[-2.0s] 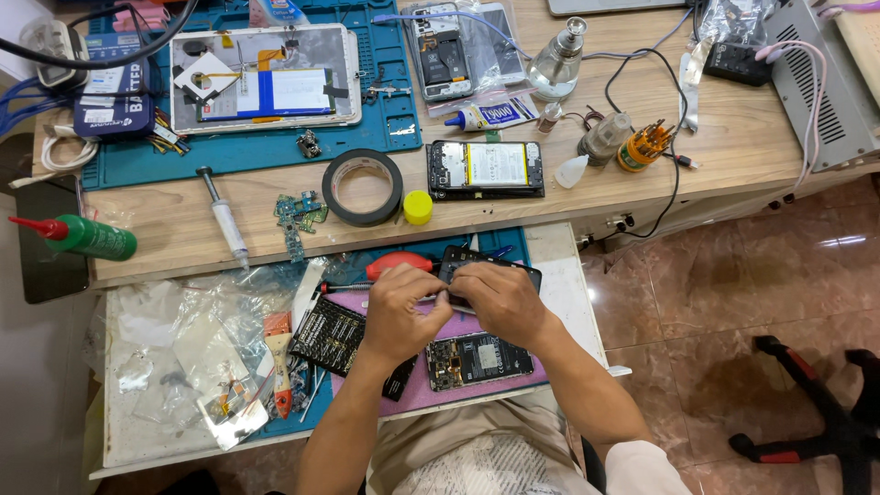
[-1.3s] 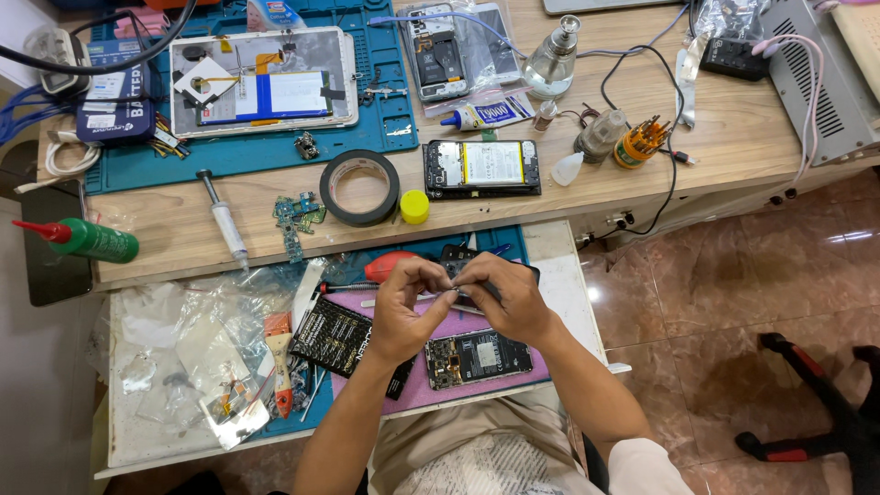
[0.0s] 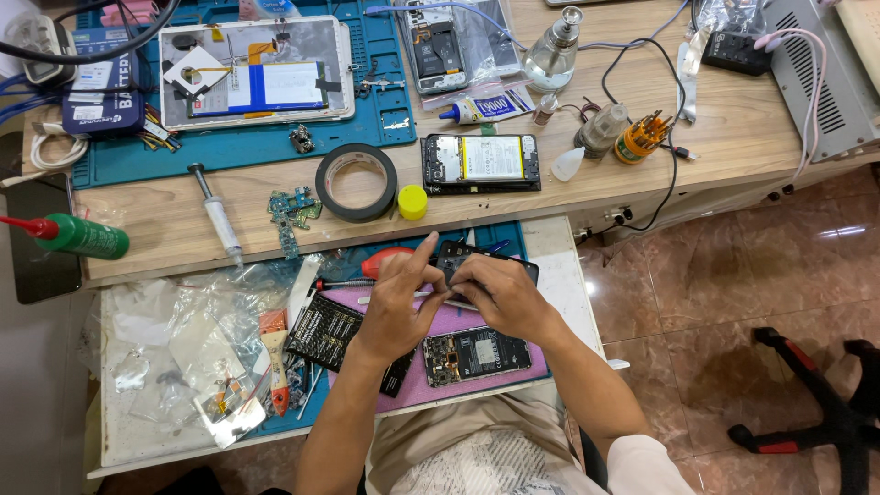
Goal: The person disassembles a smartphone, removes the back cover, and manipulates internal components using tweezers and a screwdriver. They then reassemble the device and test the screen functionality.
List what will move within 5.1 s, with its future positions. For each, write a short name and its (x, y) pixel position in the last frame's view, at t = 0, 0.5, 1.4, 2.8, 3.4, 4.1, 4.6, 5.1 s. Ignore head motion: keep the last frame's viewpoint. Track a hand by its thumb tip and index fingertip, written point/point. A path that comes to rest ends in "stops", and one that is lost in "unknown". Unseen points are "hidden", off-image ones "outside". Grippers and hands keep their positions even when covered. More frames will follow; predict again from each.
left hand: (447, 287)/(435, 237) (450, 285)/(431, 243) (448, 283)/(429, 245) (449, 284)/(451, 271) stops

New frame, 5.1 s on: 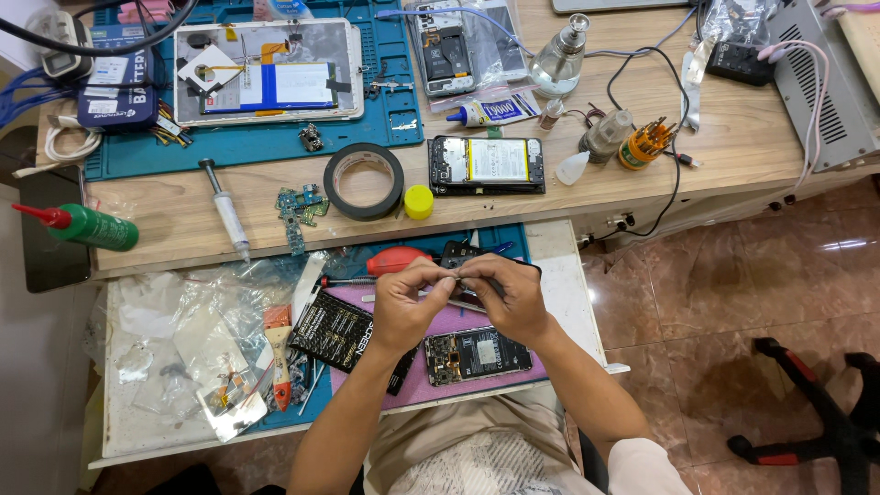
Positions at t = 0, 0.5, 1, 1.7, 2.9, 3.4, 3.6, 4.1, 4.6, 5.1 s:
right hand: (466, 274)/(461, 275) (462, 278)/(459, 281) (462, 279)/(457, 283) (461, 275)/(459, 277) (463, 280)/(460, 283) (458, 281)/(453, 282) (463, 275)/(459, 276) (458, 279)/(459, 278) (461, 282)/(462, 272) (461, 280)/(459, 254)

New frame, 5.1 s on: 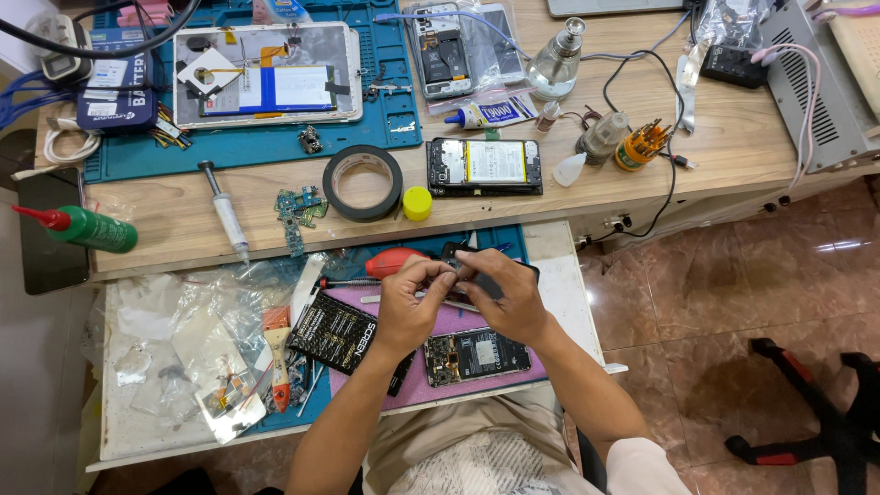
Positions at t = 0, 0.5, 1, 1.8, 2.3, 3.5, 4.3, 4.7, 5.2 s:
right hand: (460, 280)/(458, 254) (465, 275)/(459, 237) (467, 277)/(454, 244) (462, 272)/(462, 272) (468, 270)/(467, 271) (462, 274)/(460, 275) stops

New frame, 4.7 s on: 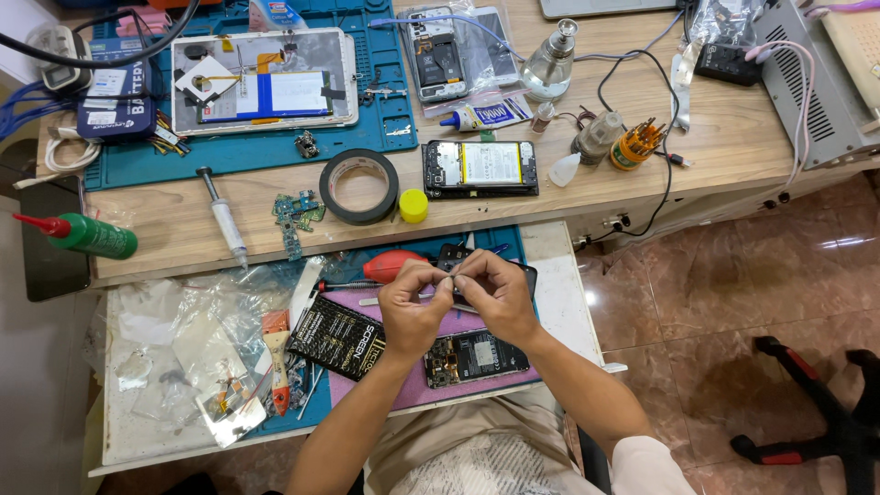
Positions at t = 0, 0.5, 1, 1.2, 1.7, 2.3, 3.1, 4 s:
tiny phone component: (452, 275) (450, 276) (450, 273) (447, 274) (450, 274) (453, 271) (450, 273) (434, 263)
left hand: (450, 280)/(450, 279) (448, 278)/(447, 278) (446, 277)/(448, 277) (441, 275)/(445, 277) (444, 275)/(445, 276) (449, 272)/(450, 269) (447, 282)/(449, 288) (429, 270)/(439, 256)

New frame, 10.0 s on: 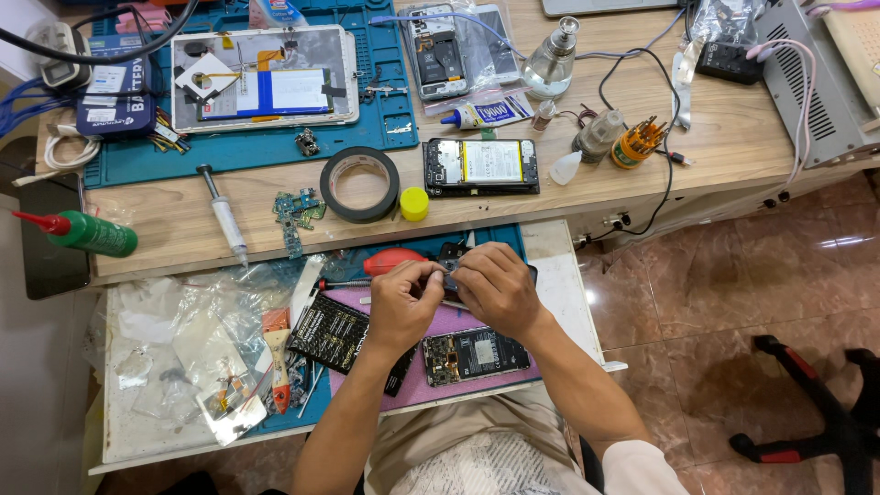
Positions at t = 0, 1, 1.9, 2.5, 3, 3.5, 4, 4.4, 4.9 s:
tiny phone component: (445, 272) (448, 276) (450, 273) (452, 276) (463, 285) hidden hidden hidden hidden
left hand: (438, 272)/(447, 272) (444, 282)/(447, 279) (445, 277)/(449, 274) (440, 275)/(443, 277) (461, 284)/(462, 284) (425, 366)/(435, 359) (489, 462)/(499, 419) (486, 453)/(493, 411) (439, 413)/(451, 388)
right hand: (452, 271)/(453, 275) (454, 275)/(456, 279) (456, 276)/(458, 277) (471, 269)/(461, 276) (463, 288)/(461, 284) (496, 335)/(493, 333) (487, 350)/(491, 350) (481, 358)/(479, 354) (479, 331)/(483, 334)

